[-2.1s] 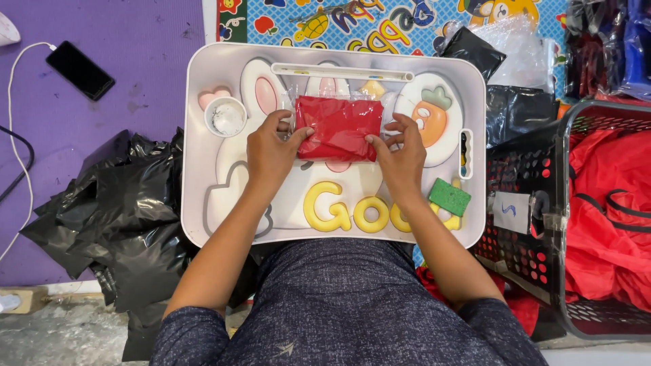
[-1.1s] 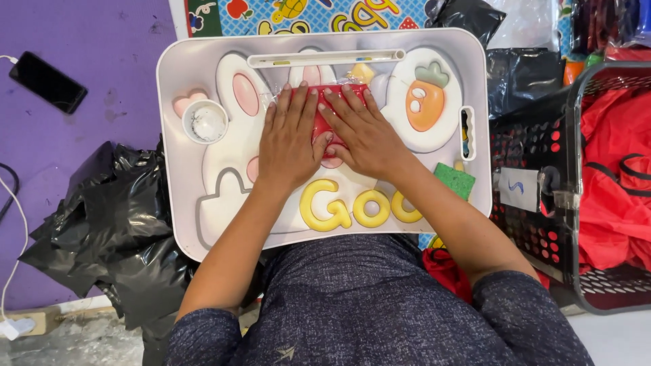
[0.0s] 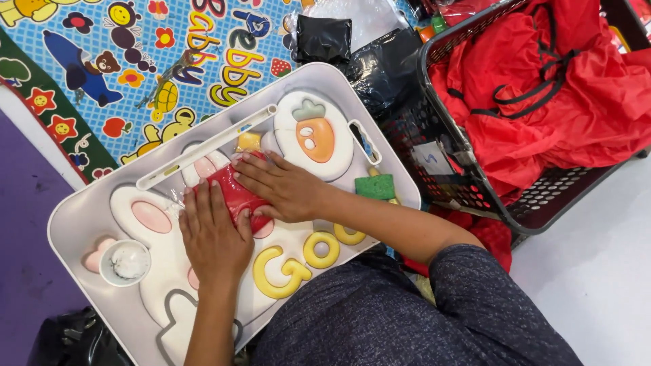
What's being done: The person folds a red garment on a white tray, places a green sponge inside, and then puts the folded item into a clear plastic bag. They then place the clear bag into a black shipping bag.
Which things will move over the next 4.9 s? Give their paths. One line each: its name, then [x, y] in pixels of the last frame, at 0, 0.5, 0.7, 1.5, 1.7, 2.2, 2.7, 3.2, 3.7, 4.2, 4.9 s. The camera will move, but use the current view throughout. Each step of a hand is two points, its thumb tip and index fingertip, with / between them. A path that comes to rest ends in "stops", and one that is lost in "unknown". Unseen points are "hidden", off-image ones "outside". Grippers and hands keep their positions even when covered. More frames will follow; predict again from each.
folded red garment in clear plastic bag: [236, 193] [243, 199] [243, 191] [244, 181] [240, 185] [222, 210] [228, 207] [257, 201] [285, 215] [249, 237] [249, 231]
black plastic shipping bag: [387, 69] [387, 69] [387, 69] [389, 62] [377, 60] [188, 109] [117, 272] [109, 287] [124, 279] [128, 273] [138, 281]
left hand: [246, 210]/[216, 184] [236, 213]/[220, 189] [236, 214]/[216, 189] [233, 205]/[215, 186] [230, 208]/[218, 193] [213, 238]/[135, 217] [144, 323]/[123, 315] [146, 334]/[92, 349] [161, 296]/[153, 312] [211, 286]/[192, 287] [214, 292]/[192, 288]
right hand: [255, 213]/[235, 177] [263, 186]/[245, 148] [330, 70]/[325, 53] [370, 89]/[375, 85] [378, 43]/[380, 40] [234, 128]/[225, 123] [212, 199]/[179, 173] [250, 212]/[240, 178] [279, 221]/[288, 191] [247, 236]/[264, 211] [251, 245]/[255, 207]

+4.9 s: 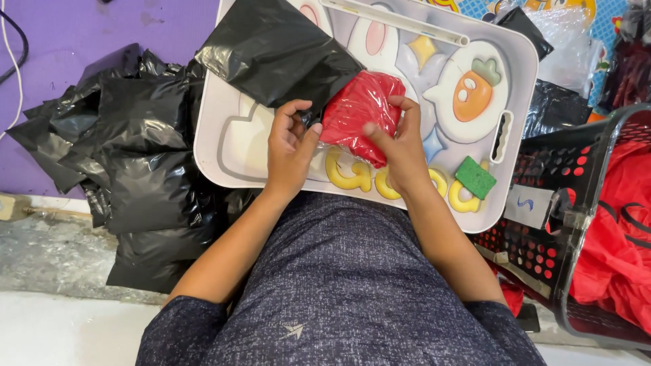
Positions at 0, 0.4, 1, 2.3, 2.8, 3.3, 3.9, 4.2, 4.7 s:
folded red garment in clear plastic bag: [361, 115] [367, 105] [369, 93] [369, 77] [354, 84] [358, 103] [350, 132] [345, 139] [355, 115]
black plastic shipping bag: [280, 59] [281, 61] [289, 53] [312, 32] [269, 39] [277, 27] [297, 41] [304, 42] [284, 47]
left hand: [316, 124]/[305, 105] [316, 130]/[311, 113] [327, 118]/[297, 106] [318, 85]/[318, 72] [311, 97]/[309, 81] [294, 92]/[295, 79] [301, 85]/[284, 84] [308, 86]/[303, 90] [323, 107]/[322, 108]
right hand: [370, 119]/[392, 98] [352, 120]/[399, 87] [348, 97]/[390, 88] [351, 86]/[389, 78] [348, 96]/[374, 76] [368, 122]/[378, 89] [358, 150]/[370, 120] [356, 148]/[363, 127] [347, 120]/[376, 97]

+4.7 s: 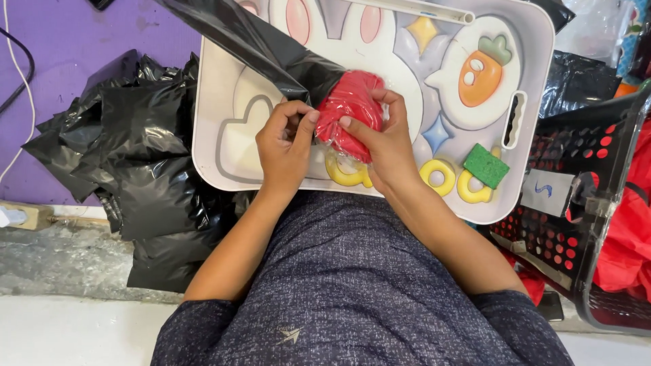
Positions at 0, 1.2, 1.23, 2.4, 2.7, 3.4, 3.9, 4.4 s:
folded red garment in clear plastic bag: [351, 112] [358, 76] [356, 77] [364, 69] [363, 68] [364, 69] [371, 73] [368, 90]
black plastic shipping bag: [267, 49] [271, 50] [271, 50] [267, 41] [265, 33] [267, 29] [288, 39] [260, 33]
left hand: [313, 109]/[312, 109] [306, 102]/[290, 104] [301, 97]/[289, 103] [346, 84]/[327, 68] [312, 72]/[325, 64] [338, 82]/[325, 65] [344, 94]/[335, 74] [356, 112]/[349, 47]
right hand: [340, 119]/[372, 91] [334, 81]/[368, 79] [334, 82]/[367, 80] [348, 87]/[366, 76] [347, 79]/[372, 70] [360, 75]/[374, 60] [361, 78]/[374, 62] [364, 105]/[369, 103]

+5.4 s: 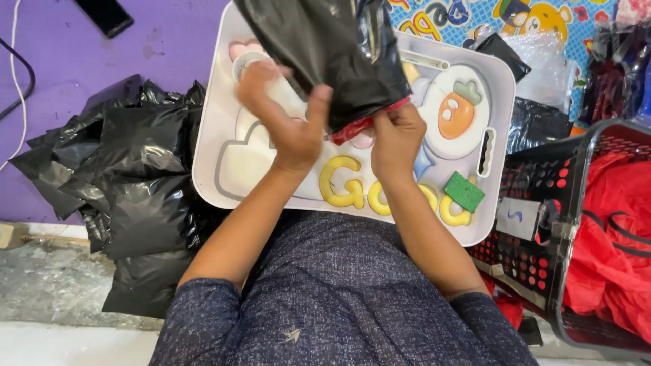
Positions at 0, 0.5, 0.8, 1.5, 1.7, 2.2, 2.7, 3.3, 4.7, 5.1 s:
black plastic shipping bag: [328, 53] [336, 57] [335, 58] [337, 65] [341, 63] [322, 53] [340, 69] [367, 76] [378, 88] [372, 83]
left hand: [329, 96]/[305, 77] [342, 105]/[339, 100] [353, 111]/[341, 97] [343, 97]/[342, 85] [352, 107]/[352, 90] [394, 168]/[409, 117] [329, 89]/[314, 66] [351, 97]/[342, 73] [336, 125]/[328, 105] [345, 118]/[346, 107]
right hand: [375, 112]/[381, 123] [375, 94]/[382, 84] [376, 94]/[379, 87] [366, 97]/[371, 82] [367, 98]/[369, 84] [362, 105]/[360, 92] [399, 143]/[396, 134] [368, 121]/[366, 112] [377, 149]/[371, 142] [364, 148]/[357, 141]

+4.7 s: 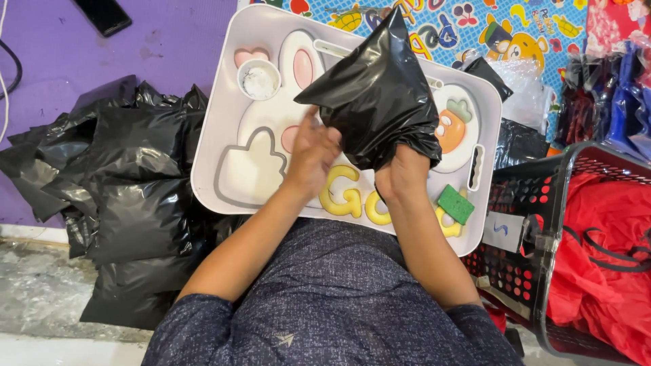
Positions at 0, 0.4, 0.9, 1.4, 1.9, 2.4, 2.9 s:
black plastic shipping bag: [376, 100] [373, 95] [370, 105] [360, 110] [366, 112] [348, 118] [366, 94]
left hand: [338, 134]/[330, 114] [349, 127]/[349, 116] [325, 114]/[322, 108] [320, 116]/[326, 108] [334, 134]/[337, 111] [324, 122]/[312, 98] [320, 107]/[307, 97]
right hand: [373, 158]/[368, 152] [361, 157]/[354, 150] [375, 154]/[365, 145] [358, 156]/[348, 144] [363, 150]/[353, 135] [413, 149]/[403, 129] [416, 124]/[440, 110]

